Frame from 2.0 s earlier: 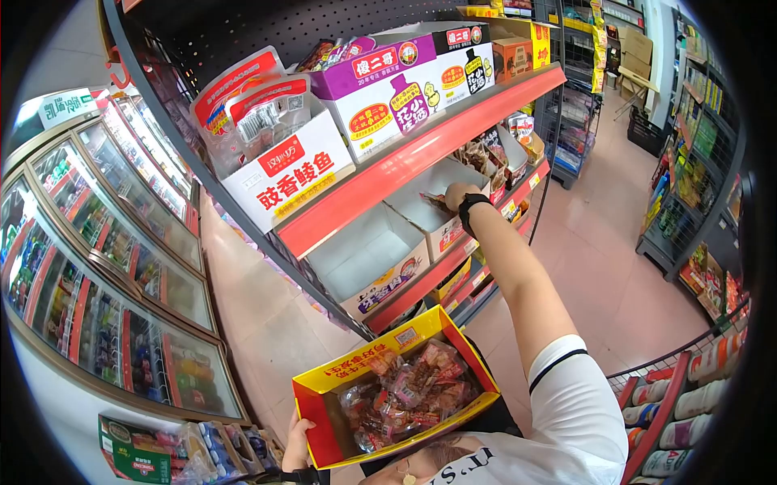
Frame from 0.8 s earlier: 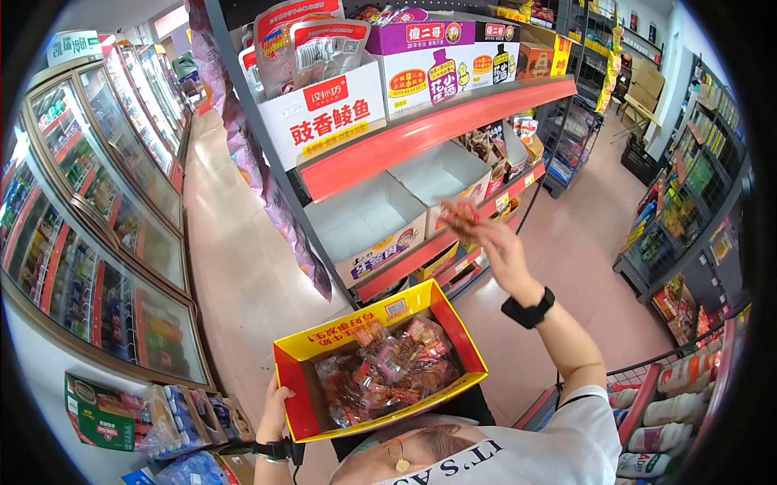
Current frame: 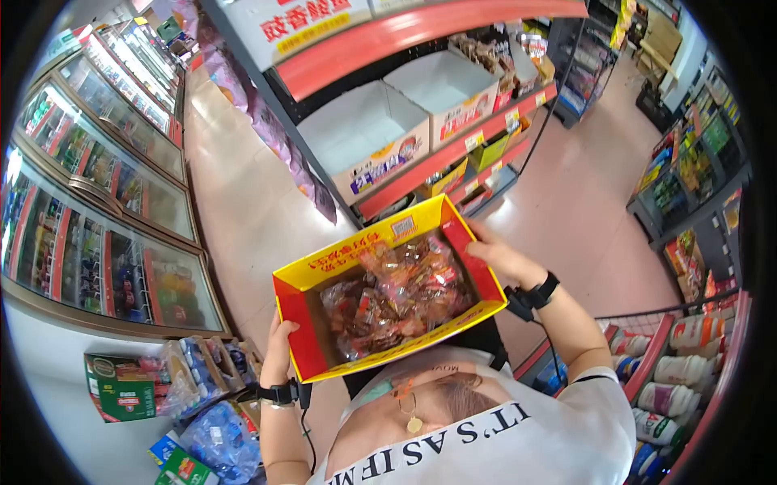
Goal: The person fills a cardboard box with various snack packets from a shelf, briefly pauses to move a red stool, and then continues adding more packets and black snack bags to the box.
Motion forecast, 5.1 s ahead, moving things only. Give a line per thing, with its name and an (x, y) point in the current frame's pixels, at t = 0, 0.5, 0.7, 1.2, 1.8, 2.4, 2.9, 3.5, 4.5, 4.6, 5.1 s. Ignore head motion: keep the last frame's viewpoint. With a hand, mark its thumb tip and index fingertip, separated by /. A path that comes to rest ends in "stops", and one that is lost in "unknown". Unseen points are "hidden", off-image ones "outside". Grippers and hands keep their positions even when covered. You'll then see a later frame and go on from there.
yellow and red cardboard box: (386, 291) (404, 304) (410, 312) (425, 313) (405, 321) (424, 299) (390, 314) (355, 350) (371, 356) (367, 352) (407, 312)
red plastic stool: hidden hidden hidden hidden hidden hidden (475, 317) (459, 340) (507, 275) (503, 277) (529, 247)
left hand: (294, 327)/(295, 303) (301, 340)/(304, 323) (313, 362)/(314, 347) (323, 378)/(323, 357) (315, 384)/(320, 363) (329, 362)/(336, 349) (309, 363)/(317, 352) (249, 351)/(257, 351) (268, 382)/(270, 388) (267, 383)/(267, 390) (323, 332)/(326, 344)
right hand: (464, 248)/(451, 222) (485, 265)/(473, 233) (493, 281)/(483, 244) (502, 279)/(493, 244) (478, 292)/(476, 259) (492, 254)/(478, 253) (464, 319)/(458, 313) (444, 363)/(437, 353) (523, 281)/(536, 255) (494, 317)/(500, 279) (530, 273)/(524, 251)

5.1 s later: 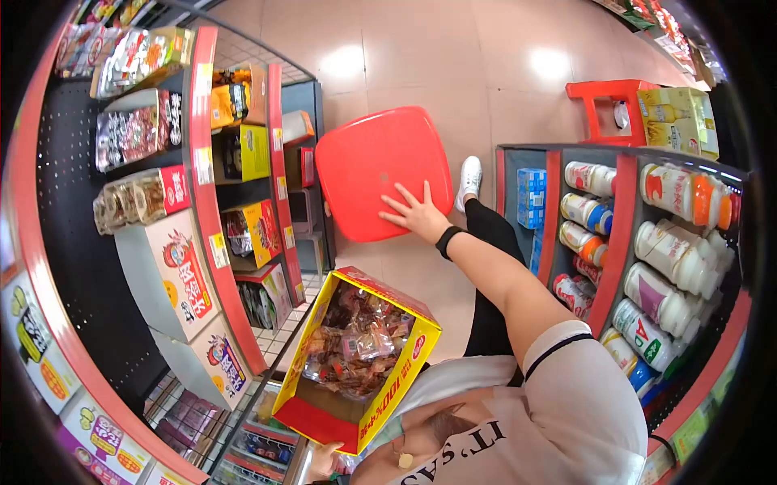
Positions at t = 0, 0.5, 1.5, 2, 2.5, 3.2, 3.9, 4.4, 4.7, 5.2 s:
yellow and red cardboard box: (354, 359) (346, 311) (302, 181) (287, 203) (372, 238) (392, 267) (370, 204) (335, 177) (317, 159) (329, 142)
red plastic stool: (385, 176) (394, 117) (371, 76) (371, 76) (359, 81) (373, 86) (378, 83) (386, 78) (388, 87) (373, 24)
left hand: (331, 444)/(339, 444) (357, 447)/(349, 424) (329, 349)/(330, 333) (328, 356)/(329, 338) (459, 320)/(478, 312) (484, 339)/(491, 331) (438, 280)/(416, 277) (408, 265)/(399, 260) (403, 249)/(401, 244) (416, 234)/(401, 235)
right hand: (407, 222)/(379, 212) (462, 143)/(441, 119) (491, 54)/(488, 51) (404, 22)/(401, 24) (321, 85)/(310, 92) (356, 93)/(342, 97) (392, 69)/(369, 77) (399, 68)/(366, 75) (393, 66)/(364, 70) (269, 13)/(263, 36)

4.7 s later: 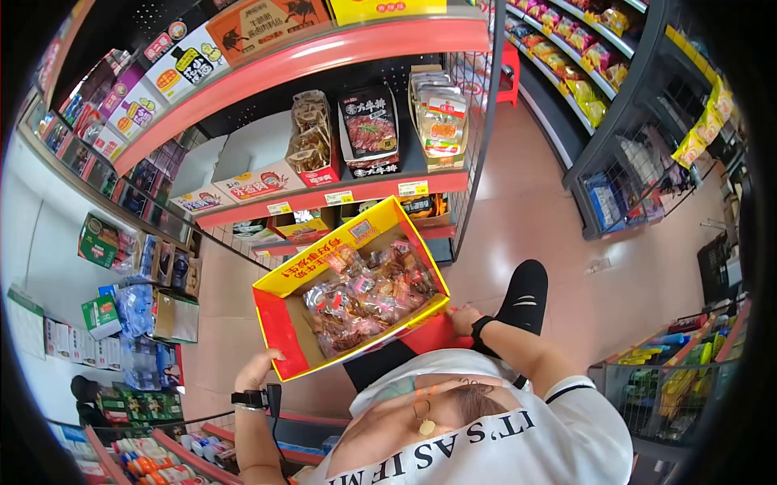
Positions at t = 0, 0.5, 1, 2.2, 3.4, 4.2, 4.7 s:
yellow and red cardboard box: (352, 291) (359, 305) (358, 306) (396, 274) (405, 260) (387, 279) (387, 279)
silver and orange snack packets: hidden hidden hidden hidden (442, 78) (349, 189) (376, 273)
left hand: (282, 356)/(287, 353) (287, 367)/(290, 355) (293, 366)/(292, 348) (314, 313)/(317, 305) (371, 205)/(379, 186) (372, 225)/(372, 227) (384, 292)/(396, 270)
right hand: (452, 338)/(451, 313) (460, 255)/(450, 245) (444, 287)/(433, 253) (483, 232)/(482, 192) (445, 126)/(442, 121) (408, 199)/(399, 181) (424, 214)/(412, 194)

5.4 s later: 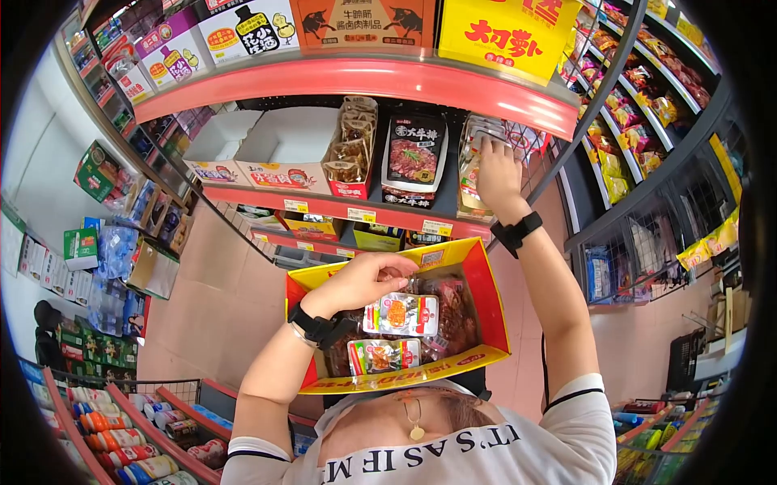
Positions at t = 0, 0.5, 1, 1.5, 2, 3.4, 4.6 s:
silver and orange snack packets: (488, 152) (470, 169) (423, 296) (413, 332) (382, 344) stops
silver and orange snack packets: hidden hidden hidden (474, 162) (476, 150) (417, 319) (390, 303)
left hand: (406, 284)/(414, 270) (407, 273)/(410, 247) (412, 292)/(409, 291) (404, 309)/(410, 297) (404, 286)/(411, 276) (395, 293)/(408, 280) (394, 271)/(401, 256)
right hand: (486, 167)/(489, 140) (501, 169)/(507, 160) (457, 272)/(447, 257) (465, 218)/(454, 189) (485, 168)/(489, 137) (466, 272)/(453, 266) (486, 152)/(487, 132)

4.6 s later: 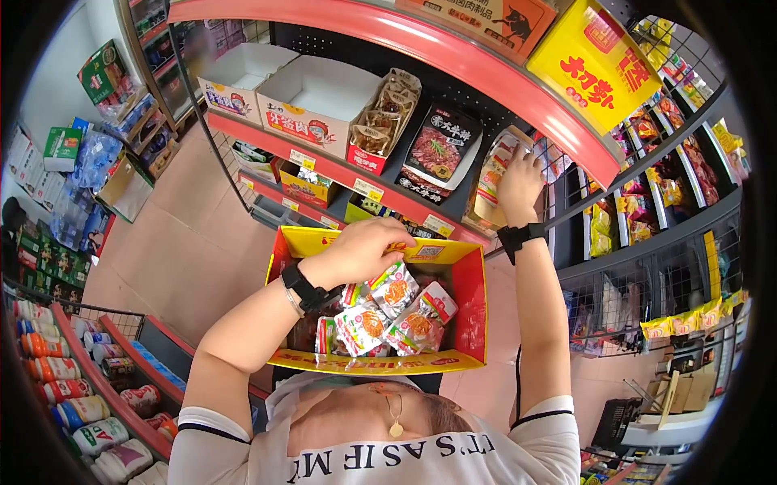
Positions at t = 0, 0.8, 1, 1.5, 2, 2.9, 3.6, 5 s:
silver and orange snack packets: (499, 167) (447, 294) (429, 319) (427, 321) (427, 321) (427, 321) hidden hidden
silver and orange snack packets: hidden (504, 164) (504, 164) (499, 161) (500, 161) (452, 266) (410, 326) hidden
right hand: (511, 171)/(519, 153) (476, 286)/(461, 262) (466, 277)/(446, 263) (509, 157)/(517, 134) (513, 155)/(522, 137) (483, 260)/(482, 244) (440, 222)/(440, 201) (465, 147)/(471, 145)

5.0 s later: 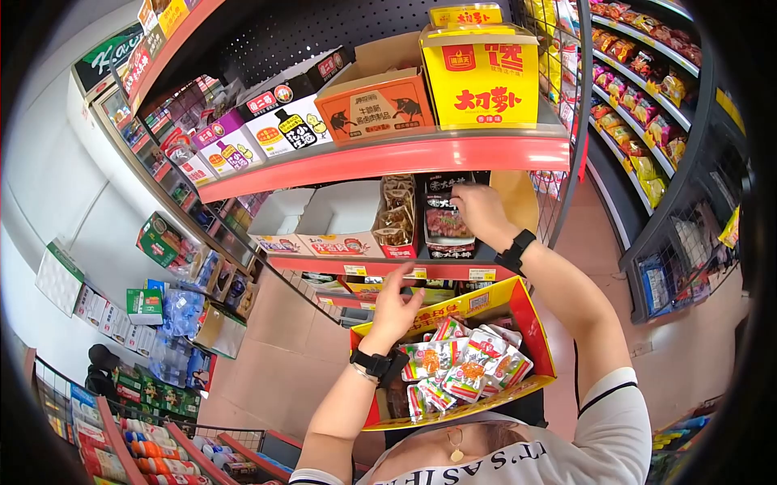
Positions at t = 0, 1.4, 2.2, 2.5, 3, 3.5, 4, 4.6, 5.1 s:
black steak-print snack bag: (447, 211) (409, 382) (426, 381) stops
black steak-print snack bag: hidden (459, 199) (459, 200) (458, 201) (444, 208) (405, 288) (435, 297) stops
black steak-print snack bag: hidden hidden hidden hidden hidden hidden (399, 323) (415, 373) (402, 374)
left hand: (421, 292)/(416, 267) (378, 374)/(379, 345) (431, 191)/(425, 165) (443, 185)/(433, 168) (410, 181)/(406, 177) (379, 248)/(374, 256) (405, 285)/(394, 284) (407, 343)/(405, 333) (402, 290)/(402, 305)
right hand: (456, 205)/(459, 201) (423, 348)/(409, 343) (428, 279)/(433, 281) (435, 272)/(438, 274) (442, 264)/(445, 265) (436, 260)/(441, 250) (436, 261)/(440, 266) stops

